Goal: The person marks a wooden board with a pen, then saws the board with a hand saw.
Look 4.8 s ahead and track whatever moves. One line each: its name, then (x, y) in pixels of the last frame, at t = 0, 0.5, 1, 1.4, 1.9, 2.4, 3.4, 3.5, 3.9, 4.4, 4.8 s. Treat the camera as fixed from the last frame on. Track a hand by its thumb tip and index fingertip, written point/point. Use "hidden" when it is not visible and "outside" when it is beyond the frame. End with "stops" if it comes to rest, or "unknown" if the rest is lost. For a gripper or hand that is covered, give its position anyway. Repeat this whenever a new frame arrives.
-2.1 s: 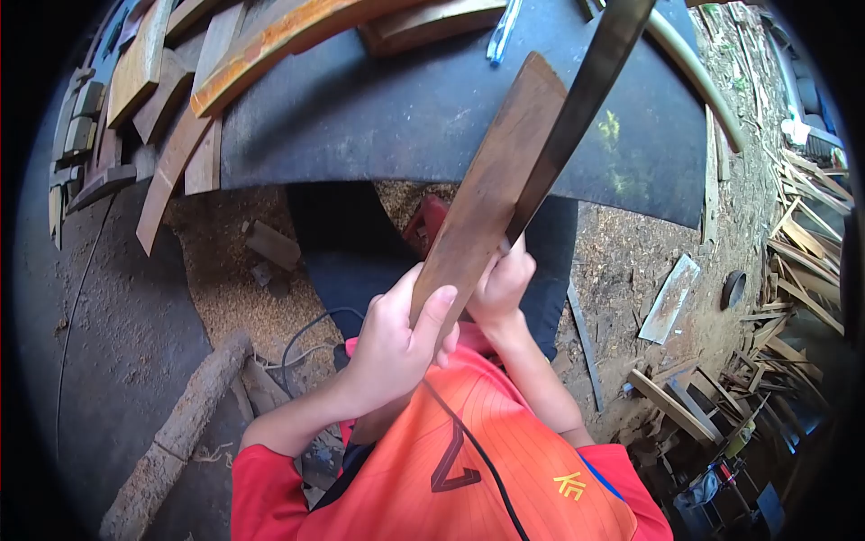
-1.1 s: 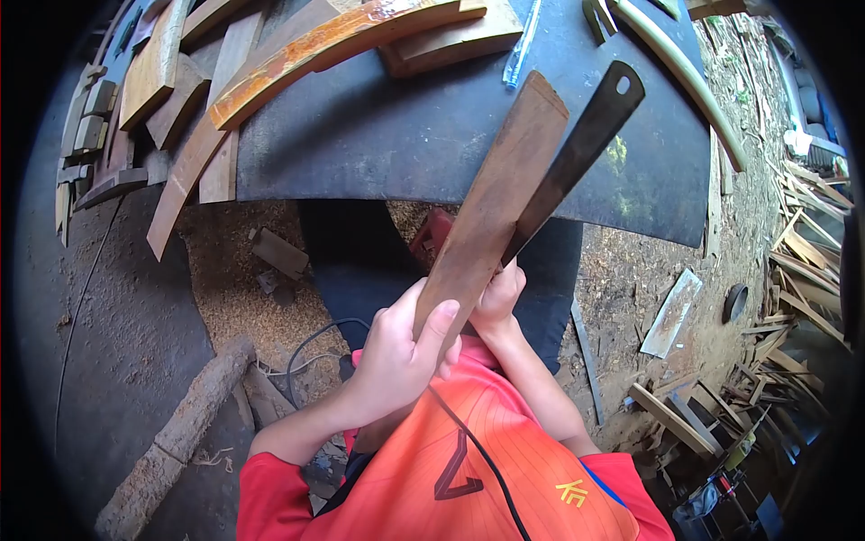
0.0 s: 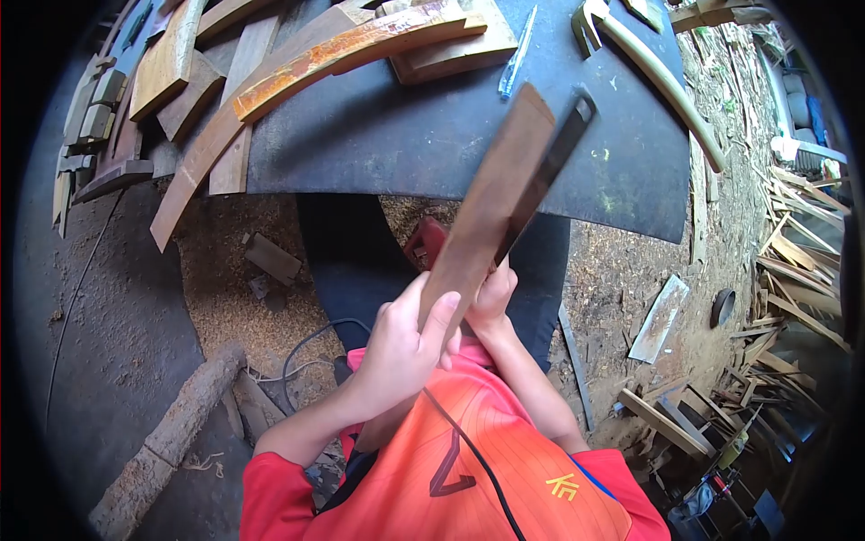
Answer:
brown wooden board: (473, 243) (467, 234) (470, 237) (469, 234) (470, 234) (477, 243) (474, 241) (468, 237) (476, 241) (457, 237) (466, 241)
hand saw with dark blade: (532, 199) (527, 196) (540, 183) (529, 183) (535, 194) (543, 208) (543, 188) (533, 187) (560, 189) (517, 182) (520, 207)
right hand: (466, 250)/(476, 230) (469, 247)/(469, 230) (466, 244)/(472, 223) (457, 247)/(473, 221) stops

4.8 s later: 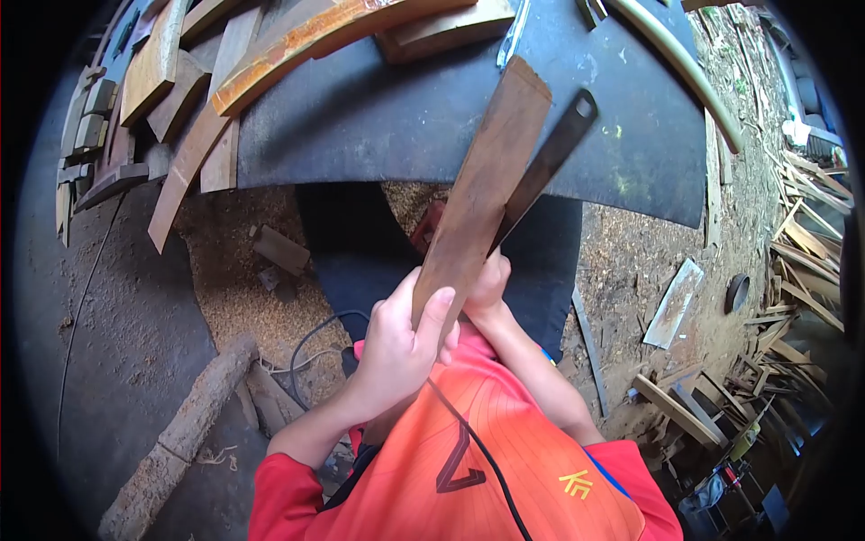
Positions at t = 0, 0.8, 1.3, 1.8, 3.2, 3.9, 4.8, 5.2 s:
brown wooden board: (469, 227) (471, 229) (460, 220) (469, 221) (455, 216) (451, 214) (459, 246) (462, 244)
hand saw with dark blade: (528, 189) (531, 177) (516, 158) (549, 148) (515, 157) (515, 159) (547, 151) (541, 178)
left hand: (448, 287)/(457, 284) (451, 290)/(456, 290) (444, 280)/(450, 281) (448, 285)/(451, 287) (440, 277)/(449, 282) (445, 205)/(476, 235) (464, 240)/(478, 261) (470, 242)/(481, 249)
right hand: (458, 238)/(470, 219) (469, 239)/(477, 214) (472, 245)/(470, 219) (465, 232)/(472, 210) (473, 240)/(471, 206) (473, 236)/(469, 227) (481, 247)/(477, 230) (483, 255)/(480, 235)

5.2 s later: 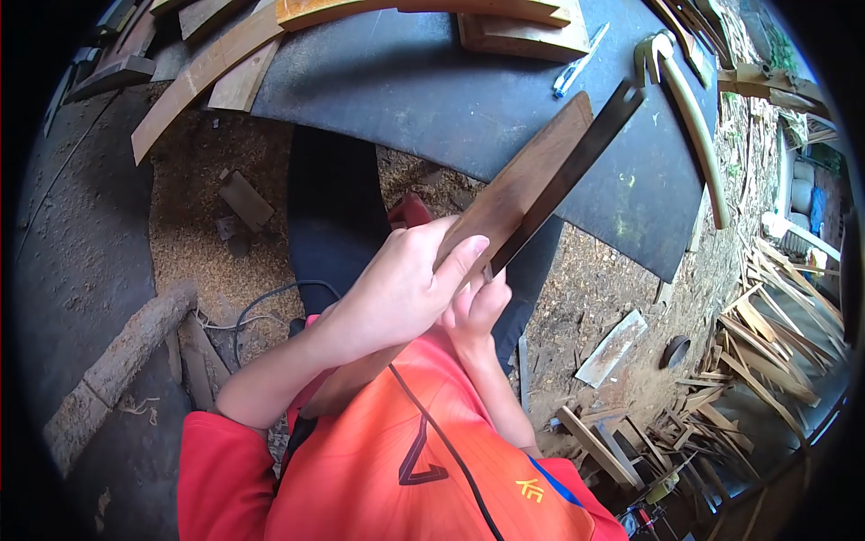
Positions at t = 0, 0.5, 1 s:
hand saw with dark blade: (549, 200) (556, 218) (549, 224)
right hand: (472, 257)/(474, 237) (456, 249)/(484, 219) (461, 246)/(473, 222)

